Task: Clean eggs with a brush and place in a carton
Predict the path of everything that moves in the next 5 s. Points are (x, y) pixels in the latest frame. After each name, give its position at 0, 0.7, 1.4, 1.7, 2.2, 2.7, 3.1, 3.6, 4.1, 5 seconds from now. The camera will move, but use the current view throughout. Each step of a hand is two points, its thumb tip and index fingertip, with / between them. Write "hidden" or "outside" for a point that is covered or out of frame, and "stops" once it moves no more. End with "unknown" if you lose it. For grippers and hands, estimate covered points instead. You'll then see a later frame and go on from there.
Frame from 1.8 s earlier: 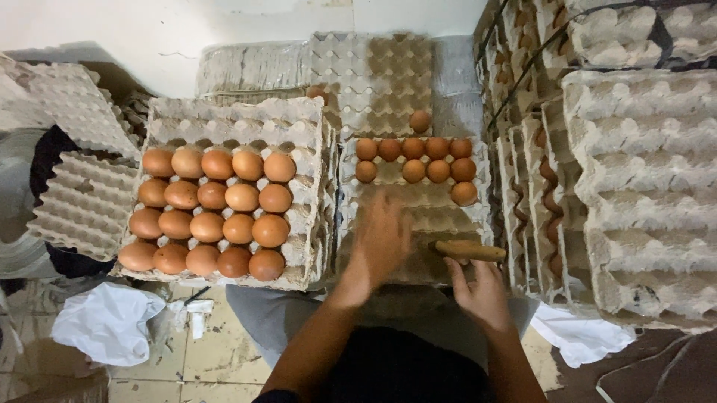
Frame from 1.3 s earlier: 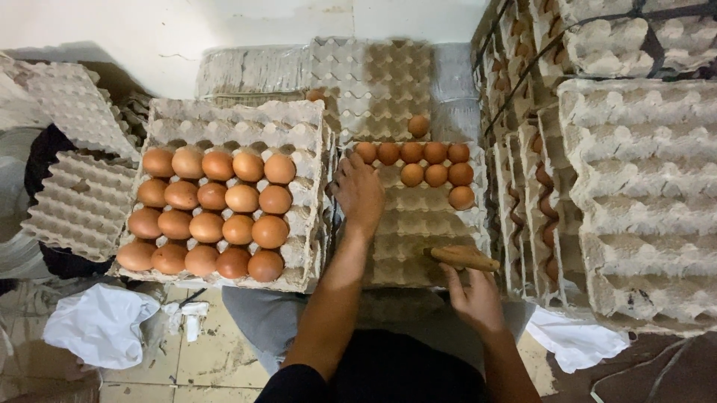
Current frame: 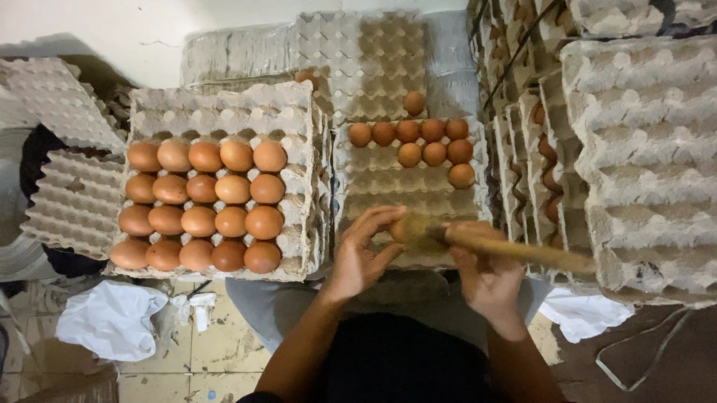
wooden-handled paintbrush: (482, 243) (451, 257) (457, 249) (449, 262) (466, 246) (475, 249) (477, 247) (468, 240) (472, 238) (449, 233)
left hand: (407, 242)/(403, 211) (376, 232)/(397, 217) (380, 231)/(394, 219) (384, 227)/(406, 221) (384, 226)/(399, 217) (389, 235)/(402, 223) (401, 246)/(396, 214) (401, 246)/(393, 217) (378, 229)/(394, 216) (401, 241)/(396, 219)
right hand: (449, 245)/(459, 235) (427, 258)/(429, 249) (433, 252)/(439, 244) (425, 265)/(433, 254) (444, 244)/(448, 239) (449, 251)/(457, 239) (451, 249)/(460, 236) (443, 247)/(451, 237) (444, 241)/(451, 235) (430, 245)/(438, 231)

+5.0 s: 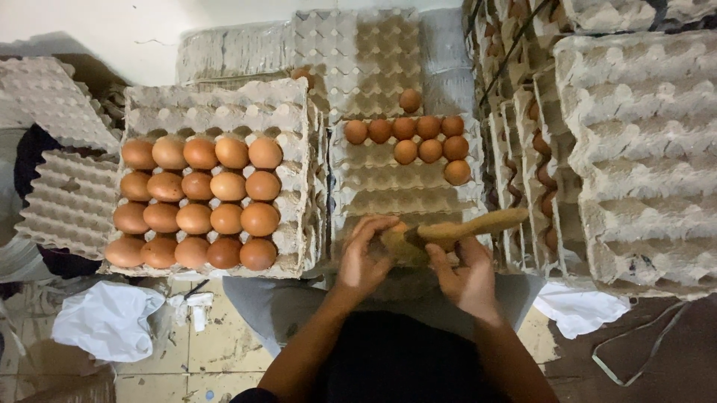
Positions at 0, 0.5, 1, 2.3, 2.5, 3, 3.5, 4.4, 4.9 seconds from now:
wooden-handled paintbrush: (450, 232) (466, 228) (450, 252) (447, 242) (446, 241) (447, 244) (481, 225) (474, 231) (472, 226)
brown egg: (395, 233) (393, 235) (394, 237) (131, 93) (143, 95) (149, 101) stops
brown egg: (406, 152) (406, 152) (406, 152) (406, 152) (406, 152) (406, 152) (406, 152) (410, 166) (405, 198)
left hand: (402, 240)/(397, 218) (387, 240)/(394, 221) (382, 232)/(402, 220) (142, 98)/(118, 80) (152, 100)/(130, 84) (126, 95)/(93, 63) (412, 232)/(415, 216) (403, 158)/(406, 160) (417, 212)/(404, 185)
right hand: (431, 244)/(439, 230) (445, 240)/(451, 228) (430, 258)/(432, 248) (433, 258)/(436, 245) (431, 258)/(441, 255) (434, 259)/(440, 257) (463, 237)/(470, 226) (455, 242)/(462, 228) (457, 240)/(464, 231)

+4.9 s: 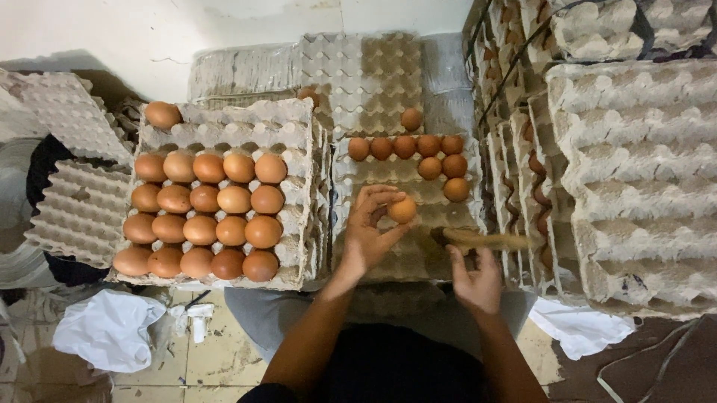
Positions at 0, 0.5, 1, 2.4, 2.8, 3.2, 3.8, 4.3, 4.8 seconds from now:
wooden-handled paintbrush: (468, 238) (474, 238) (459, 255) (456, 247) (441, 256) (446, 250) (454, 250) (451, 260) (478, 237)
brown egg: (401, 208) (408, 229) (397, 232) (390, 227) (389, 229) (391, 230) (391, 235) (392, 238) (402, 241)
left hand: (413, 222)/(401, 196) (411, 240)/(412, 211) (385, 231)/(406, 218) (387, 227)/(397, 213) (383, 229)/(393, 214) (379, 226)/(397, 217) (377, 228)/(396, 217) (379, 229)/(399, 221) (409, 255)/(399, 222)
right hand: (454, 252)/(461, 243) (451, 244)/(463, 232) (433, 259)/(444, 250) (434, 250)/(440, 240) (420, 259)/(423, 248) (426, 253)/(431, 241) (432, 250)/(438, 243) (429, 262)/(435, 252) (457, 244)/(466, 237)

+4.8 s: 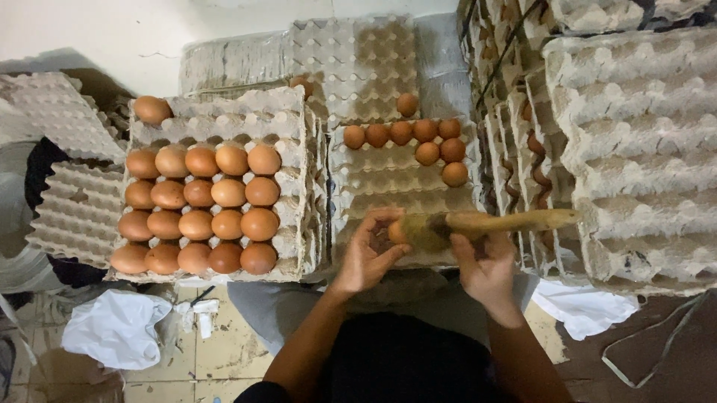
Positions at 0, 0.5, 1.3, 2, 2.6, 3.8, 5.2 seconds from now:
wooden-handled paintbrush: (476, 224) (475, 217) (473, 226) (455, 256) (437, 236) (442, 238) (460, 237)
brown egg: (399, 231) (395, 224) (394, 231) (387, 243) (131, 113) (178, 108) (178, 108)
brown egg: (427, 153) (427, 153) (427, 153) (427, 153) (427, 153) (427, 153) (397, 206)
left hand: (407, 245)/(396, 212) (397, 236)/(393, 207) (381, 220)/(403, 215) (379, 243)/(395, 234) (142, 122)/(122, 94) (275, 271)/(260, 257) (402, 211)/(401, 194)
right hand: (455, 232)/(463, 224) (457, 231)/(461, 221) (451, 233)/(455, 229) (436, 265)/(434, 258) (428, 255)/(426, 237) (433, 251)/(437, 230) (423, 245)/(441, 219)

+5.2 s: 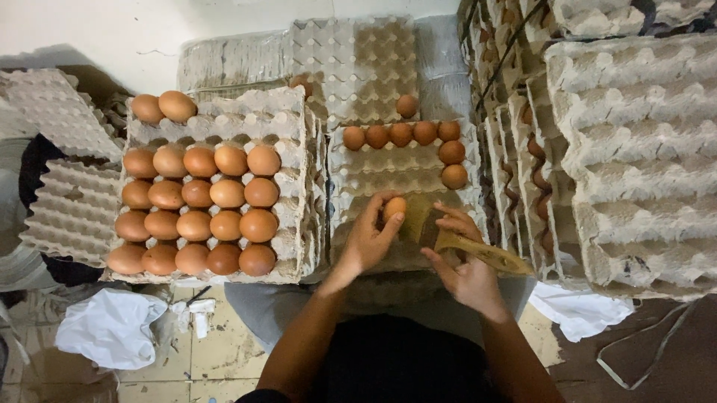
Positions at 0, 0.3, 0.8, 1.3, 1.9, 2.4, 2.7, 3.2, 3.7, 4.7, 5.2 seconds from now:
wooden-handled paintbrush: (457, 241) (452, 251) (446, 250) (439, 250) (446, 249) (446, 236) (444, 240) (447, 243) (442, 253) (448, 245) (450, 250)
brown egg: (394, 209) (386, 215) (391, 220) (386, 225) (380, 228) (384, 225) (385, 220) (382, 222) (381, 226) (378, 228) (380, 233)
left hand: (399, 214)/(398, 196) (392, 223)/(389, 201) (379, 220)/(387, 207) (371, 214)/(389, 209) (380, 227)/(385, 216) (373, 221)/(387, 208) (375, 220)/(379, 207) (376, 223)/(385, 206) (379, 228)/(391, 209) (369, 230)/(384, 214) (378, 231)/(390, 218)
right hand: (420, 248)/(438, 222) (421, 255)/(426, 233) (429, 247)/(422, 230) (420, 256)/(423, 238) (421, 251)/(437, 232) (430, 239)/(434, 226) (437, 235)/(434, 226) (415, 256)/(438, 227) (405, 267)/(421, 231) (417, 263)/(435, 228) (420, 271)/(433, 234)

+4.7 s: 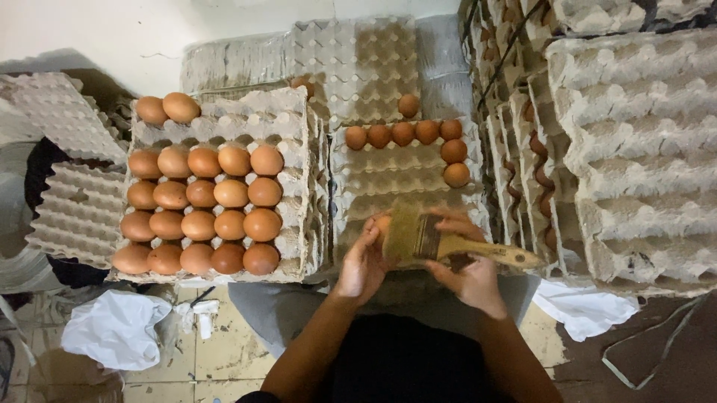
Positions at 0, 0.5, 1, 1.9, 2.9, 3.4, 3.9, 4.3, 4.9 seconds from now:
wooden-handled paintbrush: (454, 244) (456, 249) (460, 246) (458, 231) (464, 223) (470, 230) (475, 234) (468, 236) (462, 238)
brown egg: (383, 227) (386, 232) (390, 230) (391, 228) (398, 237) (394, 233) (378, 287) (95, 138) (147, 140)
left hand: (374, 229)/(389, 213) (384, 230)/(395, 218) (390, 232)/(402, 217) (381, 226)/(396, 211) (403, 252)/(402, 226) (400, 248)/(393, 219) (386, 306)/(388, 269) (114, 144)/(74, 120) (149, 141)/(130, 135)
right hand: (423, 262)/(440, 227) (426, 270)/(439, 233) (425, 259)/(442, 224) (426, 248)/(442, 212) (428, 240)/(452, 214) (434, 239)/(465, 217) (444, 243)/(466, 219) (440, 248)/(460, 223) (434, 250)/(454, 224)

